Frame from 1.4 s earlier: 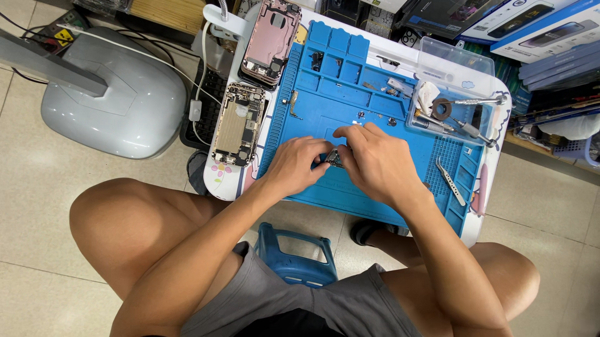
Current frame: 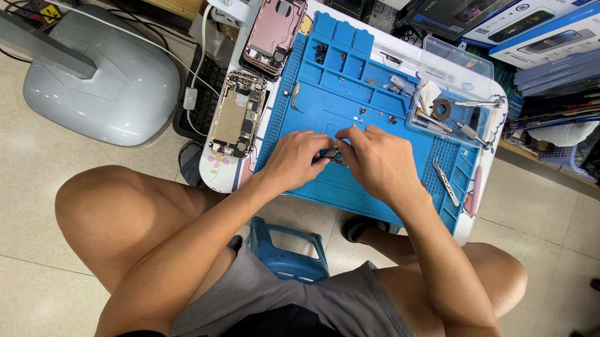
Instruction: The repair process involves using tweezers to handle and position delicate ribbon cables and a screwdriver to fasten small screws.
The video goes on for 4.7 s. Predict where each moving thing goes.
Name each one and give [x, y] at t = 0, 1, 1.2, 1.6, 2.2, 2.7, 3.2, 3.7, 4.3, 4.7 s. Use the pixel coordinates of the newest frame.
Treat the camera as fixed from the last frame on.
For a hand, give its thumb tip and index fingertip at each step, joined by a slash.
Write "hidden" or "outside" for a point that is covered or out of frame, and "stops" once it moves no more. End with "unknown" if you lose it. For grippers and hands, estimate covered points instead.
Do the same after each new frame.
silver phone back housing: [337, 156] [379, 152] [382, 155] [403, 151] [418, 159] [415, 159] [410, 162] [411, 166] [406, 146] [373, 98]
blue precision screwdriver: hidden [487, 195] [472, 195] [395, 199] [415, 195] [419, 194] [414, 197] [424, 206] [491, 180] [531, 133]
left hand: [325, 158]/[331, 151] [345, 155]/[349, 153] [349, 162]/[351, 152] [368, 166]/[367, 129] [378, 172]/[382, 143] [372, 171]/[376, 146] [370, 176]/[372, 147] [368, 178]/[370, 148] [376, 160]/[375, 118] [345, 115]/[342, 94]
right hand: [343, 141]/[342, 137] [504, 182]/[478, 188] [461, 174]/[441, 183] [375, 184]/[383, 178] [386, 179]/[395, 197] [390, 181]/[396, 193] [384, 185]/[391, 195] [390, 190]/[401, 208] [473, 168]/[461, 166] [525, 134]/[529, 126]

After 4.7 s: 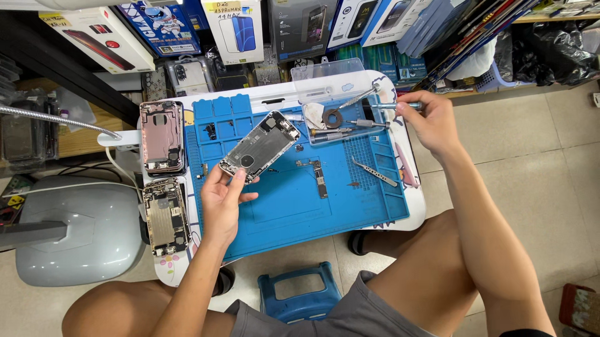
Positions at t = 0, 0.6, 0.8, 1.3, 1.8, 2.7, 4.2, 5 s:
silver phone back housing: [260, 147] [308, 171] [304, 169] [309, 209] [299, 218] [300, 215] [277, 214] [274, 211]
blue precision screwdriver: [396, 106] [367, 113] [366, 115] [364, 124] stops
curved metal tweezers: [375, 173] [375, 173] [375, 173] [375, 173] [375, 173] [375, 173] [358, 166] [361, 166]
left hand: [242, 173]/[235, 156] [285, 186]/[285, 174] [282, 186]/[282, 174] [286, 205]/[295, 197] [270, 212]/[278, 196] [273, 209]/[282, 194] [264, 197]/[268, 186] [273, 196]/[276, 193]
right hand: [395, 108]/[395, 100] [374, 116]/[369, 110] [379, 114]/[374, 107] [313, 200]/[303, 190] [306, 206]/[291, 202] [303, 205]/[290, 201] [354, 168]/[356, 159] [368, 175]/[368, 171]

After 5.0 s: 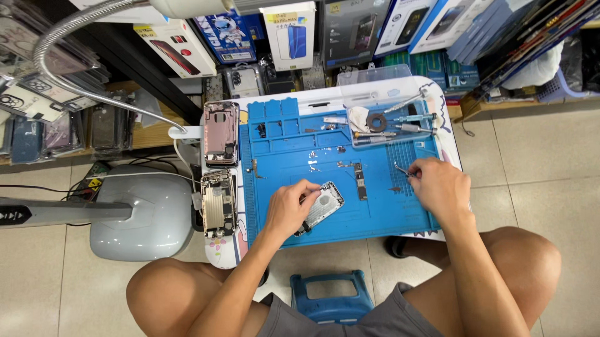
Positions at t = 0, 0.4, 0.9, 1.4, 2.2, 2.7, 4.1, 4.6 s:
curved metal tweezers: [405, 172] [394, 165] [330, 148] [292, 141] [359, 176] [380, 190] [376, 188] [366, 190]
right hand: [412, 180]/[413, 176] [397, 170]/[396, 165] [329, 151]/[325, 143] [299, 141]/[297, 137] [362, 180]/[359, 176] [381, 190]/[375, 187] [377, 189]/[374, 184] [370, 193]/[367, 188]

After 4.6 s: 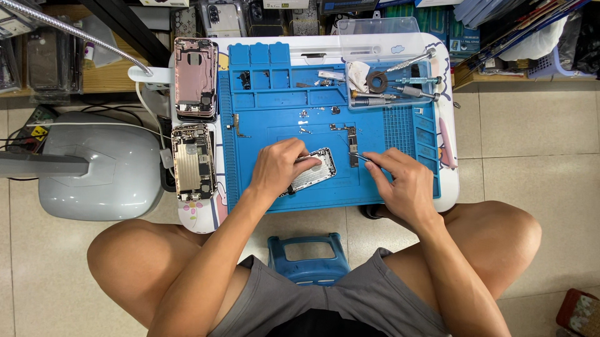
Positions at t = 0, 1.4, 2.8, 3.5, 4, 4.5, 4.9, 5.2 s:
silver phone back housing: [307, 171] [295, 162] [295, 162] [302, 165] [306, 164] stops
curved metal tweezers: [364, 158] [343, 169] [331, 173] [330, 176] stops
left hand: [318, 160]/[304, 158] [326, 169]/[330, 163] [315, 172]/[322, 157] [305, 184]/[312, 158] [303, 181]/[308, 171] stops
right hand: [368, 161]/[364, 155] [345, 171]/[335, 169] [342, 170]/[335, 174] [337, 175]/[336, 178] stops

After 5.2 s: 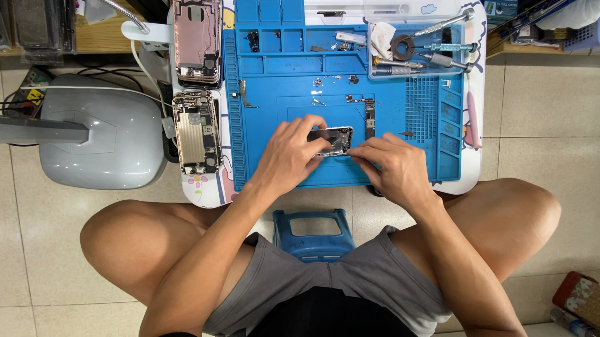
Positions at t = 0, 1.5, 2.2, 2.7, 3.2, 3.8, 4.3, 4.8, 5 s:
curved metal tweezers: [347, 154] [352, 151] [391, 129] [397, 131] [399, 125] [424, 123] [426, 128] [430, 135] [430, 135]
L-shaped ribbon cable: [244, 94] [244, 94] [244, 94] [244, 94] [244, 94] [244, 91] [310, 98] [348, 130] [349, 133]
left hand: [317, 156]/[321, 149] [317, 156]/[321, 148] [321, 157]/[326, 146] [320, 157]/[326, 155] [318, 154]/[326, 145] [248, 112]/[250, 109] [300, 112]/[302, 110] [335, 140]/[337, 137] [337, 143]/[340, 141]
right hand: [356, 153]/[352, 157] [360, 152]/[355, 155] [388, 129]/[384, 123] [394, 131]/[394, 125] [395, 125]/[394, 118] [423, 130]/[425, 126] [400, 124]/[399, 119] [359, 134]/[352, 133] [353, 135]/[349, 137]

